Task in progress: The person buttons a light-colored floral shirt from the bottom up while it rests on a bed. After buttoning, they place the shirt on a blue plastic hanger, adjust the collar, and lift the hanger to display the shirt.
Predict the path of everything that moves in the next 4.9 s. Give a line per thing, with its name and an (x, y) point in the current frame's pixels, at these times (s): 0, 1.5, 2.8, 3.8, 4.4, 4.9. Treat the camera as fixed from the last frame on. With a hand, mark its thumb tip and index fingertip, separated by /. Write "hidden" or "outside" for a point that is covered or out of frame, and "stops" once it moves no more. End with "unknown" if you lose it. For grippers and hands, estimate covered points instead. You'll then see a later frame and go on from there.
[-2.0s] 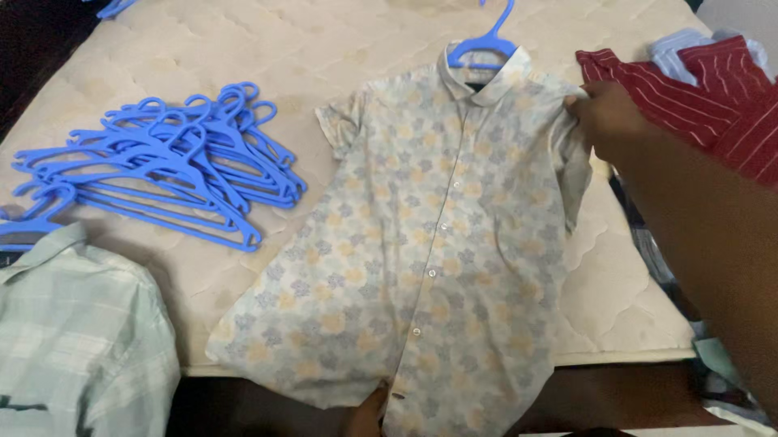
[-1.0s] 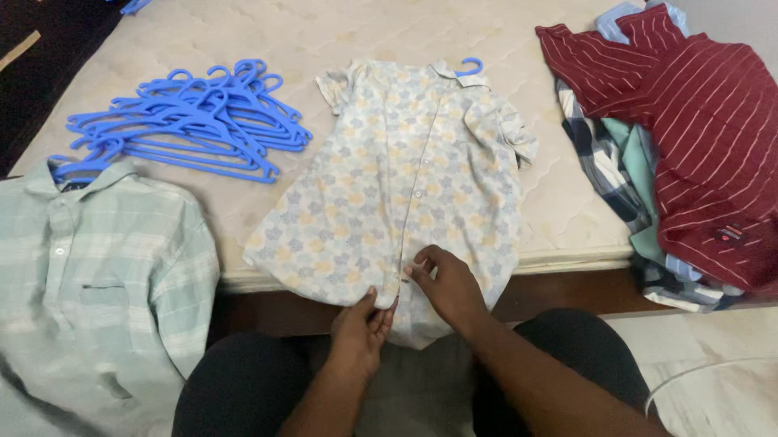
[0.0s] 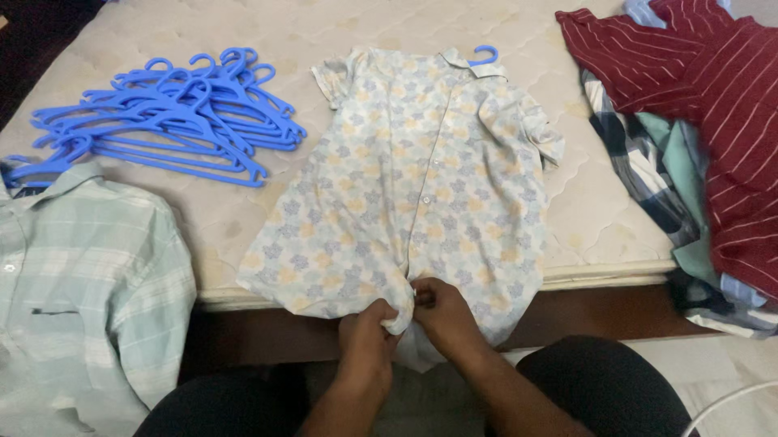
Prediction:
left hand: (390, 306)/(392, 300) (400, 303)/(394, 300) (394, 303)/(394, 305) (400, 305)/(393, 296) stops
right hand: (408, 305)/(407, 291) (418, 295)/(418, 295) (404, 307)/(408, 296) (403, 304)/(412, 303) stops

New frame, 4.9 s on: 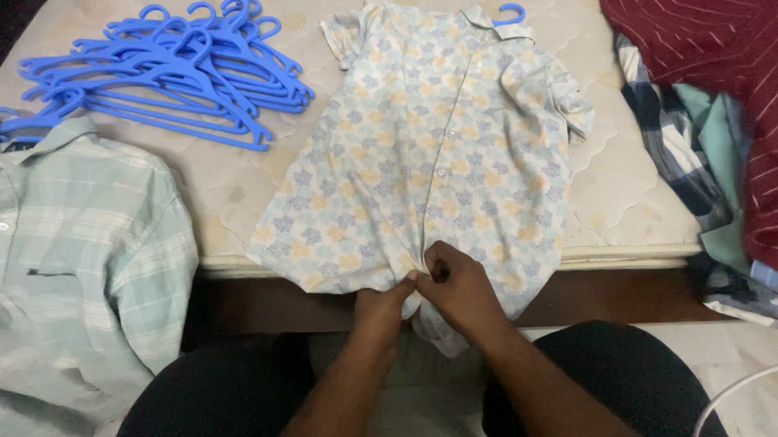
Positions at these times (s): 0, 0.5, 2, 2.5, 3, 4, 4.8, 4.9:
light floral shirt: (434, 164) (438, 166) (435, 166) (437, 162) (434, 166) (438, 185) (448, 194) (450, 194)
blue plastic hanger: (504, 22) (504, 22) (504, 22) (504, 22) (504, 22) (504, 22) (470, 47) (473, 47)
left hand: (413, 274)/(405, 271) (418, 278)/(405, 270) (418, 279)/(413, 274) (407, 272)/(411, 275) (412, 275)/(407, 283) (406, 341)/(389, 335) (403, 248)/(401, 255) (402, 242)/(403, 246)
right hand: (417, 276)/(429, 275) (428, 272)/(426, 261) (425, 278)/(434, 270) (418, 278)/(422, 277) (430, 260)/(430, 262) (490, 157)/(490, 136) (496, 109)/(541, 85) (506, 100)/(544, 91)

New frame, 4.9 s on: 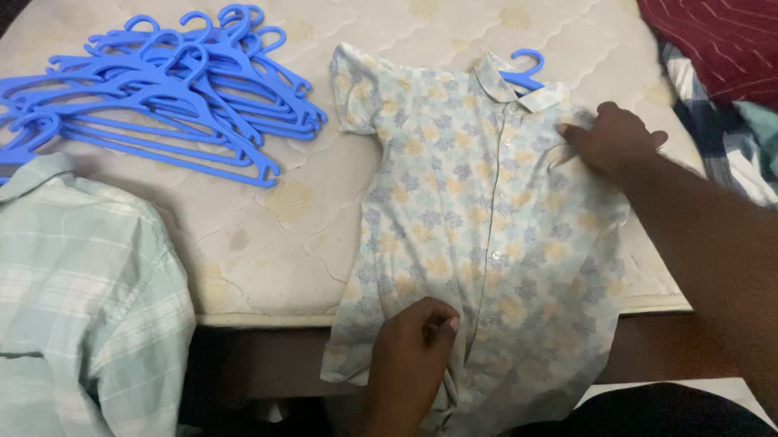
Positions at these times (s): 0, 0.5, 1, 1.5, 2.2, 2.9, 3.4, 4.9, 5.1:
light floral shirt: (486, 237) (491, 233) (723, 226) hidden hidden hidden hidden hidden hidden
blue plastic hanger: (523, 78) (546, 7) hidden hidden hidden hidden hidden hidden hidden
left hand: (454, 320)/(453, 323) (448, 295)/(448, 285) unknown
right hand: (554, 134)/(596, 122) (625, 99)/(645, 83) unknown

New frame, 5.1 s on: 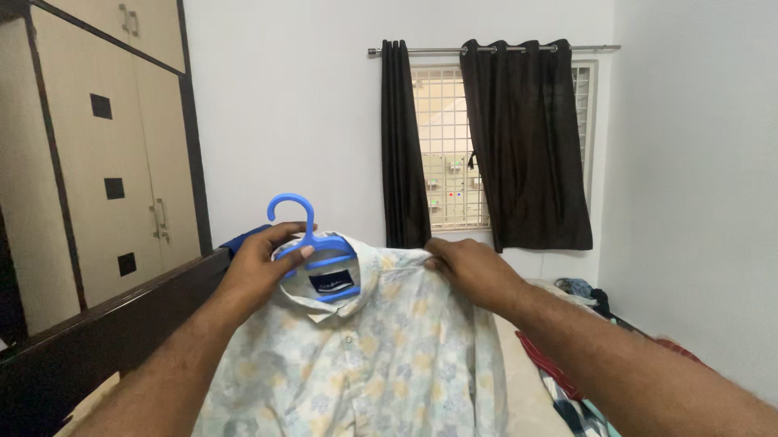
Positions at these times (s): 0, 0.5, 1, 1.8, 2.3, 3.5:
light floral shirt: (359, 358) (318, 342) outside outside outside outside
blue plastic hanger: (312, 243) (227, 199) outside (33, 423) (98, 436) (182, 399)
left hand: (311, 250)/(312, 229) (189, 257)/(191, 241) outside outside outside outside/(168, 428)
right hand: (426, 259)/(427, 255) (398, 210)/(384, 190) (137, 299)/(166, 280) outside outside outside/(251, 425)

